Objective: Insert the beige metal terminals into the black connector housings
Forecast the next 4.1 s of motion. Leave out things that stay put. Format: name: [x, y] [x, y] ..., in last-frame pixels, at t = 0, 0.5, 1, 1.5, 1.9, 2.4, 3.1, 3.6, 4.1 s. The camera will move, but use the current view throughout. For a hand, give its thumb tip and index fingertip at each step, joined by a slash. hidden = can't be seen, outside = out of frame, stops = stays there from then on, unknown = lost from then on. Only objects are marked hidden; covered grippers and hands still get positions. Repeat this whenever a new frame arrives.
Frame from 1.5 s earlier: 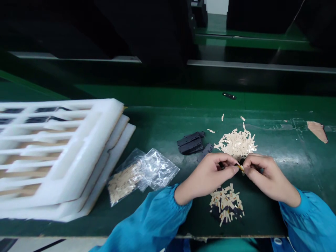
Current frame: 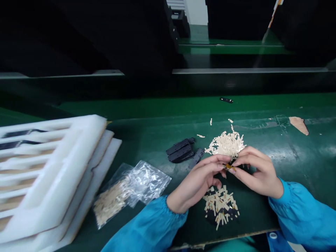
black connector housing: [197, 157] [197, 157] [197, 157] [197, 157] [197, 157] [197, 157] [197, 157] [193, 163] [210, 158]
left hand: [224, 167]/[230, 162] [228, 171]/[227, 176] [227, 172]/[228, 177] [232, 168]/[227, 174] [233, 167]/[226, 176] [219, 160]/[215, 168] [195, 168]/[190, 164] [192, 166]/[189, 169] [221, 160]/[218, 158]
right hand: [233, 168]/[232, 168] [230, 167]/[231, 164] [229, 168]/[231, 170] [229, 173]/[231, 173] [228, 173]/[230, 173] [229, 173]/[231, 177] [230, 172]/[232, 175] [228, 171]/[230, 173] [224, 170]/[228, 174]

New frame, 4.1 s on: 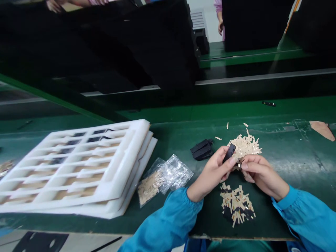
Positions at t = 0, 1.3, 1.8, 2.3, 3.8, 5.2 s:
black connector housing: [229, 153] [232, 157] [233, 162] stops
left hand: [238, 157]/[235, 156] [234, 163]/[233, 146] [237, 171]/[235, 157] stops
right hand: [241, 167]/[244, 172] [241, 160]/[241, 164] [240, 161]/[241, 165] [239, 163]/[240, 167] [238, 163]/[241, 166] [237, 165]/[240, 169]

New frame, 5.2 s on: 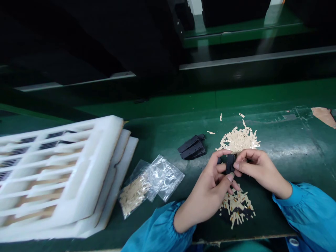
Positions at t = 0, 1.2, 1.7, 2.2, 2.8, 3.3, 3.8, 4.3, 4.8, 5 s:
black connector housing: [230, 164] [231, 153] [234, 153] [234, 160] [233, 163] [233, 166] [233, 169] [238, 167] [239, 171] [239, 171]
right hand: [234, 165]/[238, 169] [226, 161]/[235, 160] [228, 167]/[234, 160] [235, 163]/[237, 169] [235, 168]/[237, 170] [237, 167]/[236, 169] [238, 167]/[237, 170] [241, 169]/[243, 173] [242, 172]/[245, 177] [242, 172]/[244, 176]

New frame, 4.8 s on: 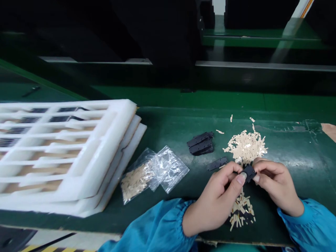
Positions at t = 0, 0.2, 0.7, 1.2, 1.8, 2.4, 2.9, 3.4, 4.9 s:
black connector housing: [248, 174] [249, 174] [244, 170] [244, 170] [241, 167] [244, 170] [239, 172] stops
left hand: [245, 174]/[244, 184] [245, 175]/[243, 185] [238, 173]/[240, 177] [243, 169]/[240, 176] [244, 167]/[239, 174] [249, 171]/[238, 182] [246, 170]/[237, 179] [248, 174]/[237, 183] [248, 178]/[239, 190]
right hand: [250, 175]/[253, 181] [250, 176]/[253, 180] [248, 175]/[252, 176] [248, 172]/[253, 177] [246, 170]/[247, 174] [243, 177]/[250, 182] [252, 171]/[256, 173] [255, 166]/[258, 170] [247, 181]/[259, 190]

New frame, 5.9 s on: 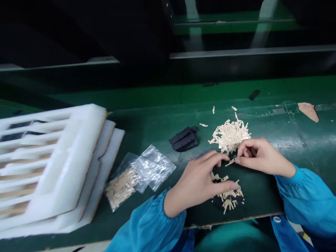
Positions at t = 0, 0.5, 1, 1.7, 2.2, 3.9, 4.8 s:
small beige-backed terminal strip: [231, 162] [227, 154] [233, 154] [231, 152] [231, 153] [225, 154] [228, 152]
left hand: [235, 182]/[229, 167] [224, 152]/[223, 157] [232, 149]/[229, 148] [226, 151]/[226, 153] [225, 155]/[232, 157] unknown
right hand: [236, 161]/[240, 162] [227, 161]/[234, 160] [232, 158]/[231, 162] [233, 154]/[230, 157] [234, 156]/[231, 161] [234, 156]/[232, 160] [235, 154]/[235, 155]

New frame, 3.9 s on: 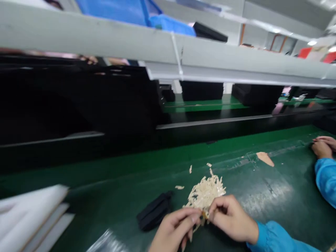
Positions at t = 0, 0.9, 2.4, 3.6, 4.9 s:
small beige-backed terminal strip: [203, 216] [206, 213] [208, 215] [209, 221] [210, 216]
right hand: [212, 216]/[211, 222] [214, 213]/[213, 214] [207, 224]/[213, 223] [205, 230]/[211, 230] [210, 213]/[212, 218]

